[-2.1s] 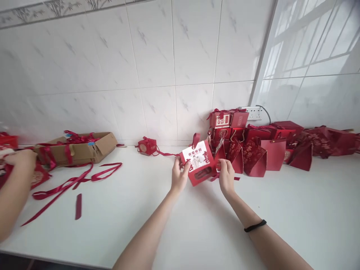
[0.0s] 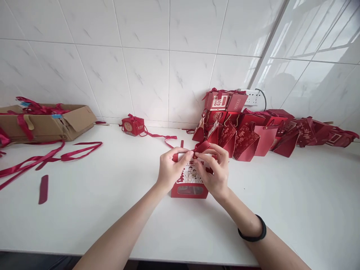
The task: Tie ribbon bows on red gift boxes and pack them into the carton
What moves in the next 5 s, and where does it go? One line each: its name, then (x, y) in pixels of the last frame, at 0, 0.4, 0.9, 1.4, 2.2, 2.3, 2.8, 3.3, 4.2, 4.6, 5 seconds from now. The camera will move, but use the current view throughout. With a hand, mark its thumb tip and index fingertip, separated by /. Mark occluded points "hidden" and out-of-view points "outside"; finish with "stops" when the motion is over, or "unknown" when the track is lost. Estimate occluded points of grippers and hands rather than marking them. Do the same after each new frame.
red gift box with white couple card and window: (190, 178) (190, 178) (190, 178) (191, 178) (191, 177) (191, 178) (192, 178) (192, 179) (193, 179) (192, 180) (186, 167)
left hand: (193, 151)/(192, 154) (192, 151)/(191, 155) (191, 157)/(190, 152) (190, 155)/(191, 151) (191, 155)/(189, 156) (191, 154)/(189, 156) (193, 155)/(190, 158) (195, 156)/(193, 156) (193, 155)/(192, 158) (193, 157)/(190, 161) (179, 144)/(176, 147)
right hand: (198, 158)/(196, 155) (202, 157)/(196, 155) (197, 157)/(199, 157) (196, 156)/(196, 159) (197, 155)/(195, 158) (197, 154)/(195, 157) (198, 153)/(197, 156) (199, 157)/(197, 158) (197, 157)/(195, 157) (197, 156)/(196, 157) (195, 168)/(191, 152)

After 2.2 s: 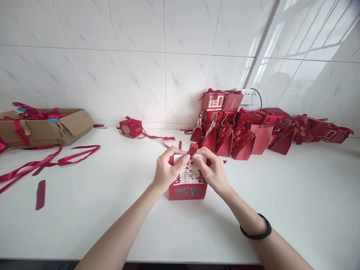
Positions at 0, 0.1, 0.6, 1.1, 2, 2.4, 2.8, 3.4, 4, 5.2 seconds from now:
red gift box with white couple card and window: (188, 178) (188, 179) (190, 180) (190, 181) (190, 181) (190, 181) (184, 169) (197, 152) (181, 157) (191, 178)
left hand: (189, 156)/(187, 158) (188, 156)/(186, 158) (190, 157)/(188, 159) (192, 157)/(191, 157) (191, 157)/(189, 159) (190, 159)/(187, 163) (177, 146)/(174, 148) unknown
right hand: (194, 156)/(192, 159) (195, 156)/(192, 159) (195, 155)/(194, 158) (196, 158)/(194, 159) (195, 158)/(193, 158) (194, 157)/(194, 158) (192, 169)/(189, 154) (195, 155)/(178, 167) (203, 148)/(197, 144) unknown

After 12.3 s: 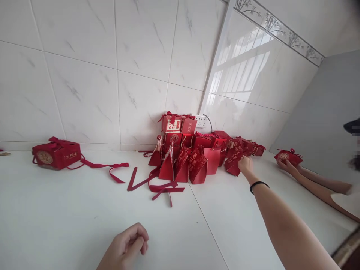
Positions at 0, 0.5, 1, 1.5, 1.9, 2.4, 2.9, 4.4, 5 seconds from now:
red floral gift box with gold characters: (233, 164) (214, 182) (103, 202) (125, 196) (122, 195) (127, 211) (122, 219) (119, 253) (121, 252)
right hand: (239, 158)/(238, 159) (220, 179)/(217, 176) (121, 200)/(119, 205) (141, 199)/(139, 195) (130, 218)/(143, 186) (137, 214)/(139, 198) (132, 218)/(135, 203) (133, 218)/(132, 205) (133, 215)/(134, 221)

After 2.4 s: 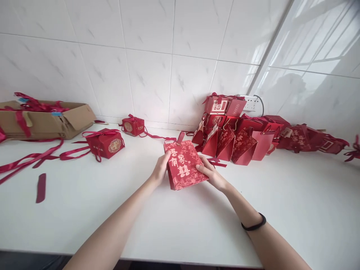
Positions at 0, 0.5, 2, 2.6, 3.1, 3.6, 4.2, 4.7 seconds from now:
red floral gift box with gold characters: (185, 164) (183, 167) (188, 183) (189, 183) (192, 184) stops
left hand: (171, 149)/(179, 157) (161, 144)/(172, 149) (193, 165)/(185, 171) (194, 166)/(189, 170) (196, 166)/(190, 170) (196, 164)/(188, 172) stops
right hand: (196, 165)/(193, 158) (193, 167)/(191, 160) (198, 164)/(198, 155) (199, 161)/(199, 166) (201, 160)/(199, 161) (202, 165)/(200, 167) stops

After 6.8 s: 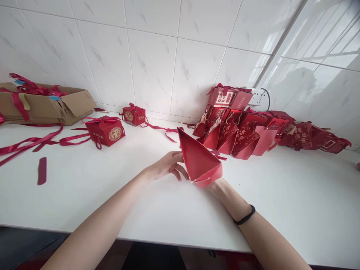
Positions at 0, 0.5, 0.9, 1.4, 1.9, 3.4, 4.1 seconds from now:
red floral gift box with gold characters: hidden (192, 155) (183, 162) (181, 153) (190, 163) (209, 154) (205, 157)
left hand: (189, 155)/(194, 160) (174, 137)/(187, 146) unknown

